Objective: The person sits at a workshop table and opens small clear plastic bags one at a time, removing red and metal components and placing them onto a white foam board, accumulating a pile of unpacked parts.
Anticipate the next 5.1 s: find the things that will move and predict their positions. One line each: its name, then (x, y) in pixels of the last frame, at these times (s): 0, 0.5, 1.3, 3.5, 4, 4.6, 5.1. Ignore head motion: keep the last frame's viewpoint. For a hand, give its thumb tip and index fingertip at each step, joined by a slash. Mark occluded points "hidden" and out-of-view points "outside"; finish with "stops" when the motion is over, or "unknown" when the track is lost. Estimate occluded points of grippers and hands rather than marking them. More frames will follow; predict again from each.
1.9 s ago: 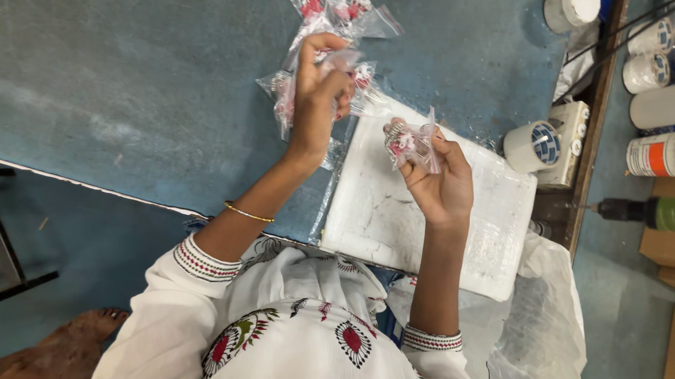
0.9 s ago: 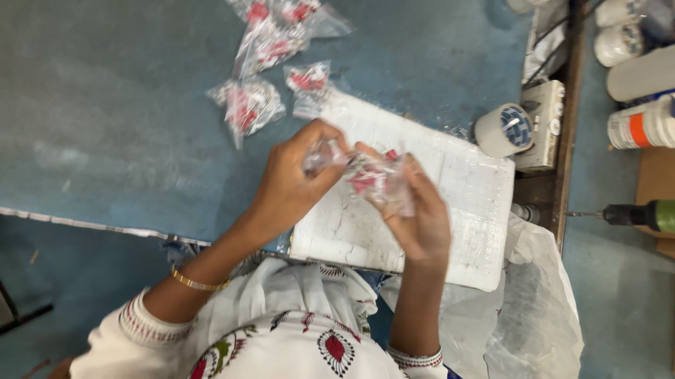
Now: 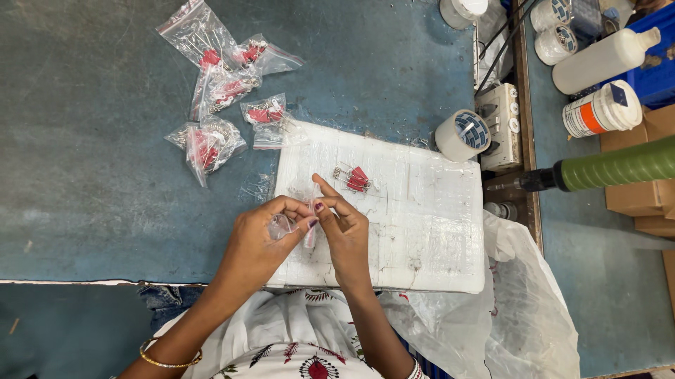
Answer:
clear zip bag of red and metal parts (1): (309, 216) (304, 211) (309, 242) hidden hidden (303, 214) (364, 181)
bunch of crumpled empty clear bags: (280, 225) (273, 223) (286, 236) hidden hidden hidden (299, 151)
left hand: (310, 225)/(306, 215) (303, 226)/(305, 224) (313, 239)/(306, 247) unknown
right hand: (320, 205)/(309, 206) (326, 210)/(324, 204) (323, 231)/(315, 244) (446, 301)/(425, 297) unknown

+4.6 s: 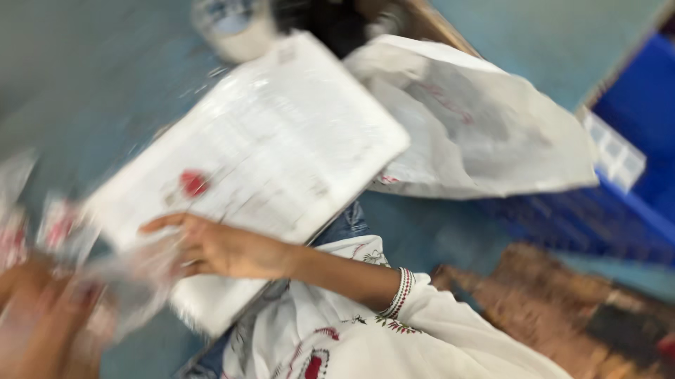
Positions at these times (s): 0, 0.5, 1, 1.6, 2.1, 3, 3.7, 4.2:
clear zip bag of red and metal parts (1): (137, 282) (183, 180) (183, 173) (191, 181) (184, 178) (178, 192) (182, 152) (163, 159)
bunch of crumpled empty clear bags: hidden (109, 219) (132, 209) (139, 206) (152, 203) (160, 200) (152, 204) (124, 211)
left hand: (96, 278)/(59, 242) (127, 210)/(133, 193) (139, 203)/(139, 194) (149, 189)/(152, 213) (167, 200)/(162, 198) (171, 200)/(165, 199) (162, 205)/(153, 200) (139, 205)/(144, 197)
right hand: (194, 228)/(159, 234) (204, 146)/(190, 136) (191, 123)/(191, 123) (200, 141)/(200, 138) (176, 137)/(175, 132) (158, 152)/(164, 145) (200, 179)/(204, 176) (194, 173)/(198, 166)

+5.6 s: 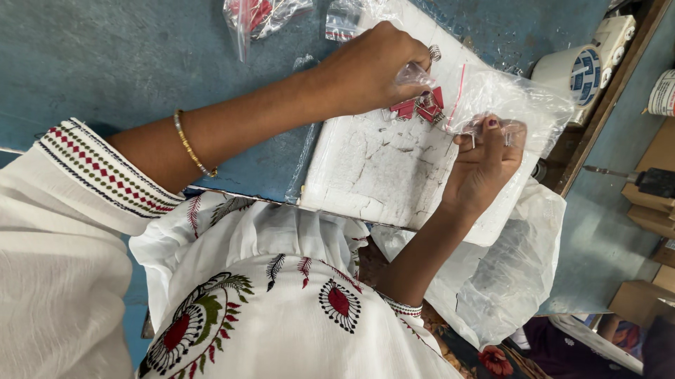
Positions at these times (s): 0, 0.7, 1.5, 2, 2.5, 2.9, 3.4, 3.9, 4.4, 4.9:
clear zip bag of red and metal parts (1): (508, 105) (442, 86) hidden hidden hidden hidden hidden hidden hidden hidden
clear zip bag of red and metal parts (2): (353, 15) (353, 15) (383, 3) outside outside (411, 1) (411, 6) (409, 10) (404, 25) (410, 29)
bunch of crumpled empty clear bags: (413, 76) (426, 63) (419, 17) outside outside (415, 6) outside outside (414, 5) (418, 10)
left hand: (419, 91)/(416, 76) (453, 86)/(459, 61) unknown
right hand: (496, 122)/(496, 129) (428, 94)/(437, 75) (374, 30)/(378, 26) (468, 15)/outside (453, 17)/(449, 6) (451, 19)/(440, 19) (440, 28)/(445, 6) (445, 29)/(441, 32) (447, 31)/(438, 40) (461, 37)/(442, 46)

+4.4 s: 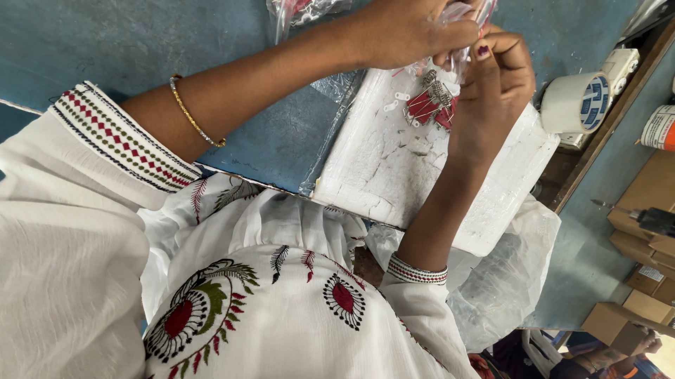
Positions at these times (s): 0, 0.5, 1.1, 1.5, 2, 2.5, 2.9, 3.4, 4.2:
clear zip bag of red and metal parts (2): (471, 32) (479, 36) (488, 25) (487, 31) (499, 36) (486, 66) (470, 71) (480, 76) (543, 76)
bunch of crumpled empty clear bags: (454, 14) (458, 19) (463, 13) (462, 13) (423, 49) (431, 27) (429, 23) (429, 25) (436, 21)
left hand: (481, 28)/(470, 27) (482, 38)/(465, 40) (479, 35)/(477, 12) (467, 19)/(451, 7) (482, 1)/(487, 22) (431, 39)/(433, 37) (435, 33)/(432, 27) (434, 38)/(430, 31) (446, 27)/(436, 19)
right hand: (485, 42)/(474, 50) (497, 50)/(476, 57) (491, 44)/(526, 36) (510, 62)/(514, 40) (532, 60)/(497, 28) (546, 53)/(519, 83) (540, 56)/(513, 80) (534, 73)/(530, 84) (618, 89)/(603, 104)

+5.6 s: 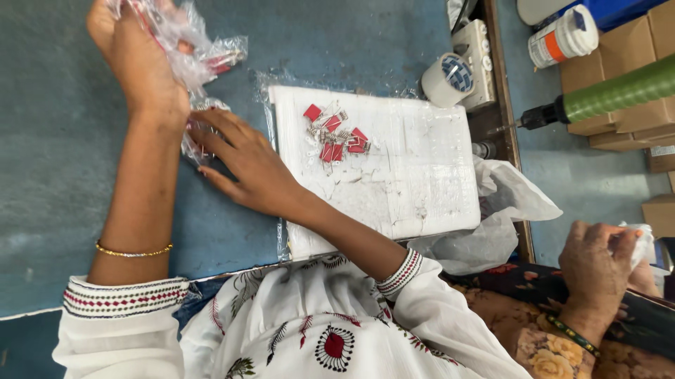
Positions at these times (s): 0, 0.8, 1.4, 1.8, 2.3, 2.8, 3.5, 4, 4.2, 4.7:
clear zip bag of red and metal parts (3): (202, 128) (246, 95) (273, 106) (282, 94) (266, 72) (260, 77) (278, 88) (279, 75) (291, 66) (293, 62)
bunch of crumpled empty clear bags: (174, 42) (161, 39) (233, 77) (231, 75) (237, 89) (233, 101) (249, 116) (252, 99) (268, 101) (270, 92)
clear bag of white and black parts: hidden hidden hidden (375, 67) (375, 67) (375, 67) (375, 67) (361, 60) (368, 54) outside
left hand: outside/(141, 5) (138, 1)/(132, 13) (272, 84)/(276, 72) (265, 88)/(256, 93) (257, 72)/(261, 79) (268, 86)/(267, 91) (271, 89)/(272, 100) (267, 61)/(273, 70) (287, 55)/(286, 73) (287, 45)/(290, 63)
right hand: (203, 171)/(190, 129) (269, 99)/(265, 94) (288, 82)/(288, 75) (298, 75)/(312, 64) (289, 88)/(301, 74) (283, 86)/(286, 84) (293, 81)/(287, 101) (345, 71)/(364, 37) (366, 67)/(371, 39) outside

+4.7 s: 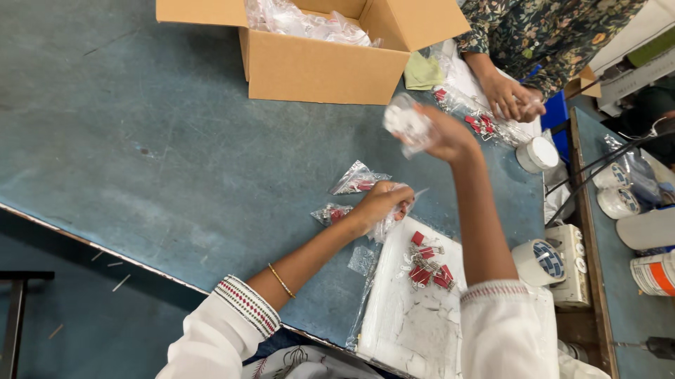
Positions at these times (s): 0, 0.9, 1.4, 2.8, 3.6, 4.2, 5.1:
clear zip bag of red and metal parts (3): (406, 205) (388, 260) (330, 247) (319, 244) (401, 294) (481, 284) (454, 257)
bunch of crumpled empty clear bags: (385, 219) (392, 234) (292, 235) hidden (366, 270) (458, 247) (395, 244)
left hand: (411, 194)/(408, 206) (404, 253)/(408, 227) (306, 246)/(308, 243) (288, 249)/(287, 248) (369, 293)/(371, 271) (474, 263)/(478, 253) (416, 250)/(412, 240)
right hand: (417, 100)/(400, 104) (407, 246)/(392, 245) (368, 261)/(357, 267) (366, 292)/(340, 282) (419, 326)/(428, 312) (510, 304)/(482, 281) (499, 260)/(492, 255)

